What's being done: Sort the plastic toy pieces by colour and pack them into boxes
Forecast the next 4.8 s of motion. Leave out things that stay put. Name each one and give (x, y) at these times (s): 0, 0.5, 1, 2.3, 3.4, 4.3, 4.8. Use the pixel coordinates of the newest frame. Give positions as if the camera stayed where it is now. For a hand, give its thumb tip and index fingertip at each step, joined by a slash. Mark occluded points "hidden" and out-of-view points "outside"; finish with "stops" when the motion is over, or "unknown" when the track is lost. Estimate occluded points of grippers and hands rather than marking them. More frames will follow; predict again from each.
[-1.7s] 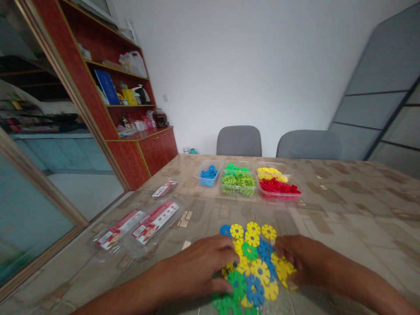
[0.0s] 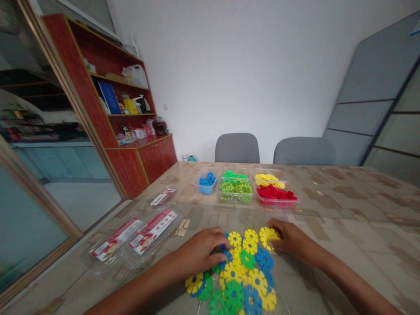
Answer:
bunch of yellow flower discs: (268, 237) (265, 234) (257, 230) (277, 204) hidden hidden hidden
left hand: (226, 261)/(232, 253) (229, 249)/(234, 241) (231, 247)/(235, 236) (233, 224)/(237, 224) (223, 254)/(229, 244) (193, 291)/(200, 266) (221, 242)/(226, 228)
right hand: (274, 244)/(269, 237) (266, 239)/(259, 230) (259, 238)/(256, 230) (273, 200)/(270, 197) (266, 262)/(260, 261) (270, 264)/(272, 260) (267, 256)/(270, 257)

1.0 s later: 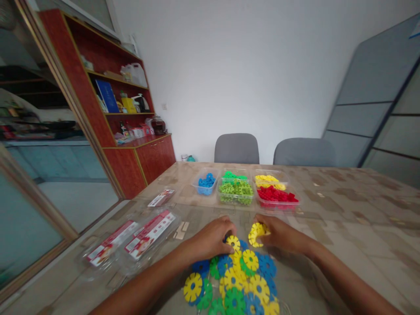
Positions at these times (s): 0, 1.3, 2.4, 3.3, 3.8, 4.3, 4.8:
bunch of yellow flower discs: (258, 234) (278, 207) hidden hidden hidden hidden hidden
bunch of blue flower discs: hidden hidden (221, 241) (221, 237) (221, 237) (221, 246) (230, 249)
blue flower disc: hidden (266, 265) (266, 266) (270, 267) (272, 264) (236, 245) hidden
left hand: (232, 251)/(235, 240) (234, 228)/(238, 228) (223, 259)/(230, 249) (191, 299)/(199, 272) (221, 246)/(226, 232) (217, 248)/(221, 239) (223, 256)/(226, 247)
right hand: (260, 243)/(257, 233) (274, 202)/(271, 199) (267, 267)/(261, 266) (271, 269)/(274, 266) (269, 262)/(271, 262) (238, 244)/(236, 240) (245, 246)/(241, 244)

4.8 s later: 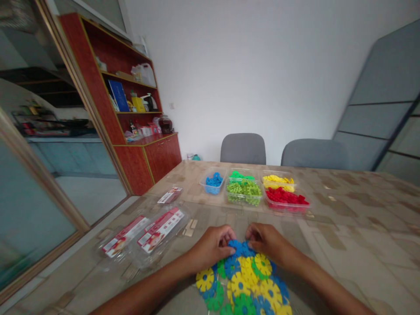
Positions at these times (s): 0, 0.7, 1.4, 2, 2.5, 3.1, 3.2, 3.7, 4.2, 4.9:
bunch of blue flower discs: (239, 249) (247, 246) (239, 237) (239, 236) (215, 175) hidden hidden hidden hidden hidden
bunch of green flower discs: hidden hidden (254, 312) (254, 312) (254, 312) (254, 312) (254, 312) (254, 312) (254, 312) outside
left hand: (232, 255)/(235, 246) (247, 263)/(253, 247) (240, 247)/(244, 237) (240, 244)/(241, 234) (222, 170)/(220, 168) (207, 286)/(220, 253) outside/(222, 272) (234, 291)/(243, 265) outside outside
right hand: (254, 247)/(250, 244) (280, 273)/(265, 254) (276, 259)/(268, 249) (253, 236)/(254, 237) (260, 244)/(255, 242) (276, 284)/(255, 250) (279, 296)/(255, 262) (282, 263)/(275, 260) (279, 254)/(272, 253) outside

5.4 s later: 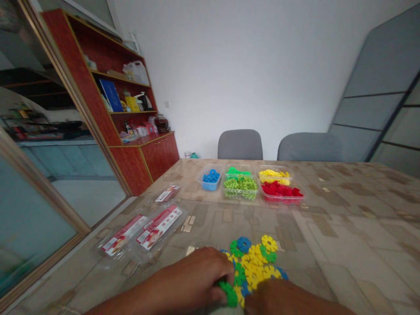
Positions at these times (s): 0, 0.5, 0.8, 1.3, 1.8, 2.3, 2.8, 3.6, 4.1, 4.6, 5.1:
bunch of green flower discs: (228, 294) (238, 269) (245, 225) (243, 172) hidden hidden hidden hidden hidden hidden hidden
bunch of yellow flower discs: hidden hidden (254, 263) (254, 263) (254, 263) (254, 263) (254, 263) (257, 264) (256, 265) (257, 272) (256, 256)
left hand: (225, 308)/(230, 293) (236, 289)/(233, 266) (231, 246)/(231, 239) (219, 236)/(221, 235) (233, 268)/(236, 249) (226, 269)/(228, 255) (223, 258)/(231, 250) (255, 298)/(258, 265) (250, 300)/(248, 266) (249, 283)/(246, 270) (246, 259)/(245, 247)
right hand: outside (248, 280)/(243, 268) (249, 229)/(248, 221) (248, 169)/(248, 170) (277, 248)/(270, 240) (269, 242)/(273, 241) (273, 257)/(273, 261) (273, 265)/(261, 252) (266, 263)/(266, 252) (263, 271)/(263, 266) (258, 256)/(257, 250)

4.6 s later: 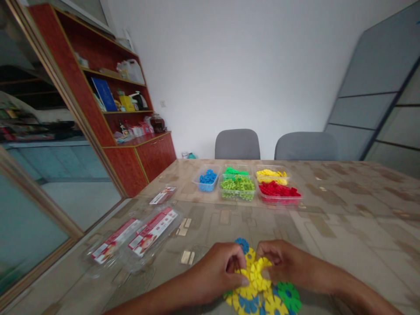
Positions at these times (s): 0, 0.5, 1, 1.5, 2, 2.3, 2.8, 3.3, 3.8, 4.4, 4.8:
bunch of yellow flower discs: (255, 277) (254, 260) (267, 177) (270, 175) hidden hidden hidden hidden hidden hidden hidden
green flower disc: (289, 297) (289, 297) (289, 297) (289, 297) (290, 292) (279, 280) (262, 263) (263, 264) (261, 261) (247, 258) (240, 167)
green flower disc: (229, 282) (229, 282) (229, 282) (229, 282) (229, 282) (229, 282) (222, 277) (231, 255) (232, 254) hidden hidden
left hand: (247, 288)/(243, 274) (243, 263)/(243, 250) (232, 243)/(233, 243) (221, 239)/(224, 238) (218, 276)/(229, 254) (219, 274)/(229, 255) (224, 297)/(231, 277) (234, 260)/(233, 246) (236, 262)/(231, 252) (247, 262)/(239, 249) (233, 239)/(231, 234)
right hand: (261, 276)/(261, 270) (256, 261)/(255, 254) (270, 173)/(272, 174) (278, 197)/(278, 198) (305, 311)/(282, 282) unknown

